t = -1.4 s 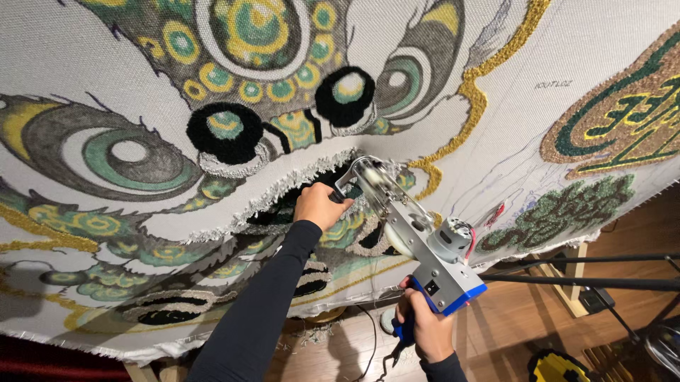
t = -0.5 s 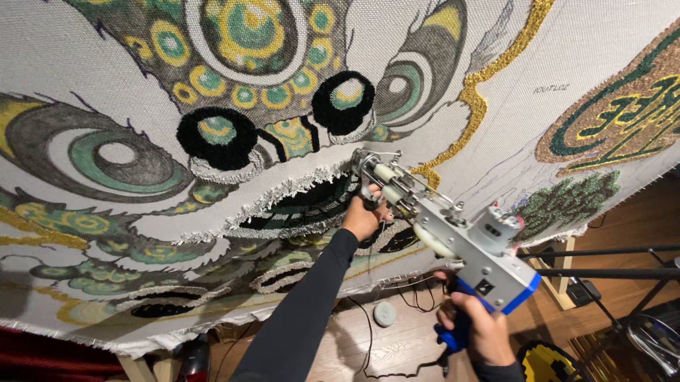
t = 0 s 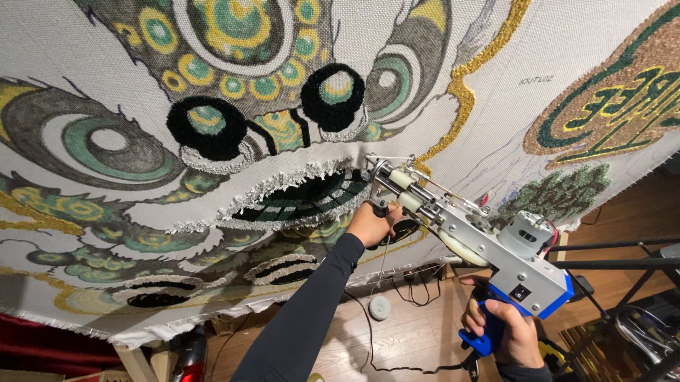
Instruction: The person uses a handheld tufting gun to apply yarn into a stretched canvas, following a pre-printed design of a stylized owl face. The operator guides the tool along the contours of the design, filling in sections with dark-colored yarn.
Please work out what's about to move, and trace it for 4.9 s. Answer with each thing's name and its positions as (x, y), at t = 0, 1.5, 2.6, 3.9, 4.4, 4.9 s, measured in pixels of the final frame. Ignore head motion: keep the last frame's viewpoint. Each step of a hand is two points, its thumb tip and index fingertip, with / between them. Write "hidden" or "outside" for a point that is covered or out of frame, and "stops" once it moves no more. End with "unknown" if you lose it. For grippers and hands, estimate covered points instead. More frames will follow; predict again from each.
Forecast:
silver and blue tufting gun: (478, 242) (425, 240) (441, 236) (477, 247) (468, 240) (451, 240)
left hand: (399, 213)/(398, 212) (366, 201)/(360, 210) (370, 195)/(365, 192) (391, 233)/(401, 219) (395, 220)/(389, 219) (384, 212)/(385, 210)
right hand: (492, 304)/(467, 279) (417, 284)/(421, 277) (433, 284)/(417, 267) (490, 305)/(461, 286) (477, 295)/(451, 278) (452, 291)/(435, 277)

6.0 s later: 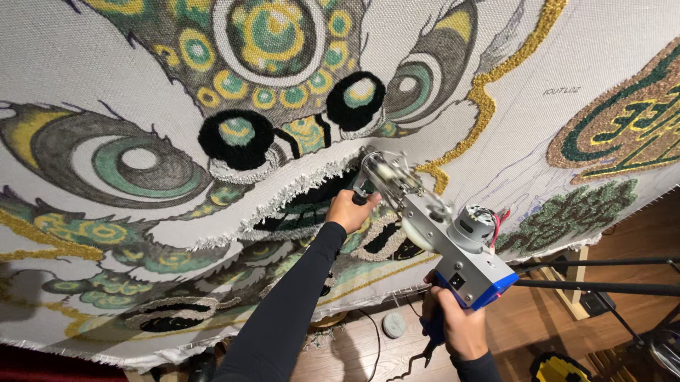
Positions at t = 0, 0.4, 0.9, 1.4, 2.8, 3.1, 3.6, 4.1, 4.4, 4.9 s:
silver and blue tufting gun: (442, 242) (474, 242) (511, 250) (494, 257) (440, 243) (450, 243) (502, 250) (517, 257) (495, 258) (483, 251)
left hand: (381, 197)/(367, 210) (400, 206)/(398, 197) (423, 221)/(425, 218) (413, 238)/(414, 228) (385, 200)/(381, 202) (388, 202)/(386, 196) (413, 214)/(399, 207) (426, 222)/(421, 223) (413, 231)/(411, 229) (403, 227)/(401, 225)
right hand: (439, 289)/(432, 287) (477, 297)/(453, 275) (531, 320)/(492, 290) (511, 322)/(479, 297) (440, 295)/(436, 288) (454, 296)/(444, 282) (522, 312)/(484, 289) (540, 330)/(498, 300) (514, 323)/(481, 298) (497, 311)/(466, 291)

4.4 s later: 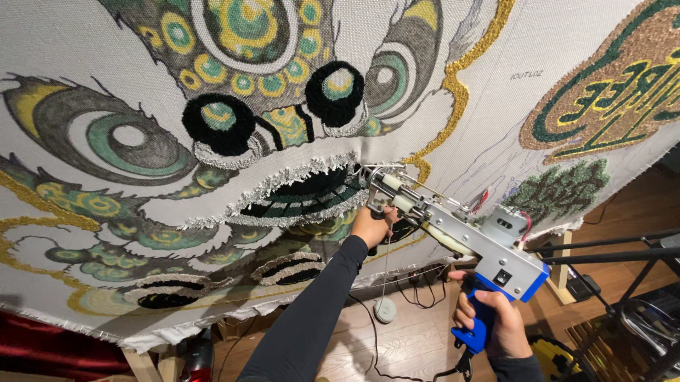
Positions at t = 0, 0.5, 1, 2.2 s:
silver and blue tufting gun: (470, 238) (458, 231) (419, 225) (459, 220)
left hand: (395, 216)/(393, 215) (385, 213)/(385, 212) (367, 195)/(365, 198) (386, 195)/(386, 191)
right hand: (482, 295)/(454, 275) (466, 284)/(440, 269) (418, 269)/(406, 254) (465, 272)/(440, 252)

